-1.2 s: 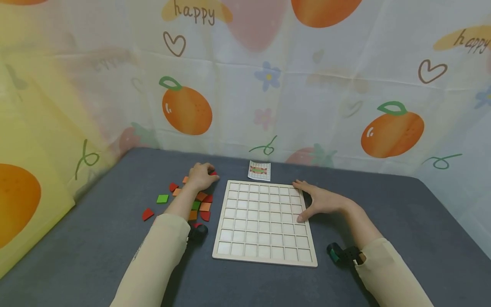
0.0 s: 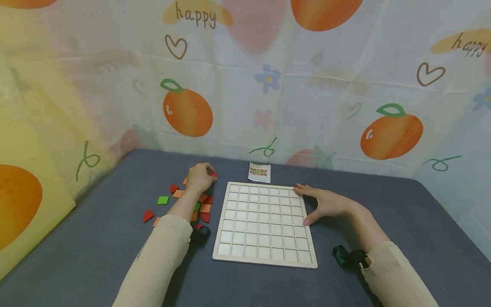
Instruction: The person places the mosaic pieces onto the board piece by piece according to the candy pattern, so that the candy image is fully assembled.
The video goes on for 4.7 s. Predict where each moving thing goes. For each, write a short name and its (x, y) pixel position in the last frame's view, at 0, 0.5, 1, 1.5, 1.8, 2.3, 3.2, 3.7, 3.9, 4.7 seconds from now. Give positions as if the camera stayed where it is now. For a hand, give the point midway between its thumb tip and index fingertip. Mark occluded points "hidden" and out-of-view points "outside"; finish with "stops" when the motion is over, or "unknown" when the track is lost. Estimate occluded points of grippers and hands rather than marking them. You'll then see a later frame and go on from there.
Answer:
red quarter-circle tile: (214, 176) (218, 175) (225, 170) (232, 180) (234, 191) (233, 202) (231, 205) stops
left hand: (212, 175) (216, 171) (223, 168) (228, 180) (229, 189) (231, 197) (230, 201) (229, 201) (229, 202) (226, 192)

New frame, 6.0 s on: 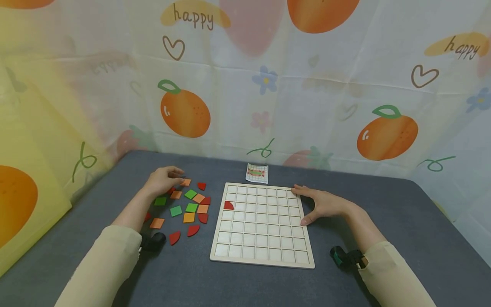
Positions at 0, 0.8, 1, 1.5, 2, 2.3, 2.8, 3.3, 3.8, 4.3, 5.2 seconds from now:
orange square tile: (186, 182) (185, 183) (185, 182) (184, 182) (182, 183) (184, 183) (193, 179) (206, 183) (220, 197) (224, 205) (228, 214)
left hand: (181, 176) (184, 181) (183, 182) (182, 183) (180, 183) (182, 182) (190, 177) (204, 181) (216, 194) (221, 202) (224, 210)

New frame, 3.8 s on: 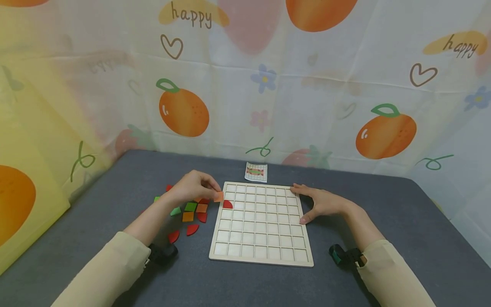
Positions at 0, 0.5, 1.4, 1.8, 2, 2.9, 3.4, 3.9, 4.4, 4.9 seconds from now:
orange square tile: (219, 196) (223, 205) (226, 213) stops
left hand: (215, 193) (220, 201) (223, 209) (223, 210) (223, 210) (221, 202) (208, 188) (185, 179) (165, 181) (167, 183)

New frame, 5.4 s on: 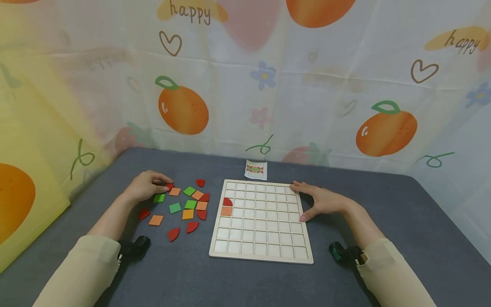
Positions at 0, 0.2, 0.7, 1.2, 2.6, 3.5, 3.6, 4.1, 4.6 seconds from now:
red quarter-circle tile: (170, 187) (168, 187) (166, 187) (168, 184) (217, 205) (224, 220) stops
left hand: (167, 186) (167, 186) (165, 188) (165, 182) (212, 203) (218, 218) stops

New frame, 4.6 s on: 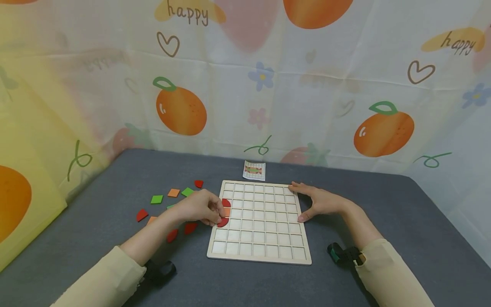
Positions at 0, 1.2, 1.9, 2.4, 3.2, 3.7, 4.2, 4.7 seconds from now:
red quarter-circle tile: (203, 199) (203, 199) (203, 199) (204, 198) (205, 199) (217, 200) (228, 210) (236, 220)
left hand: (217, 219) (200, 187) (203, 197) (203, 197) (205, 193) (213, 196) (224, 206) (231, 215)

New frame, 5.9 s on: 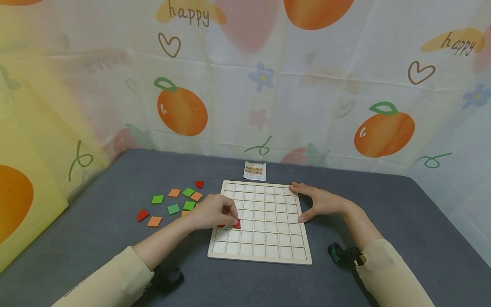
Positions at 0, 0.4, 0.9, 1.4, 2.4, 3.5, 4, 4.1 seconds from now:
left hand: (232, 222) (231, 223) (232, 221) (220, 200) (198, 179) (198, 184) (199, 181) (199, 180)

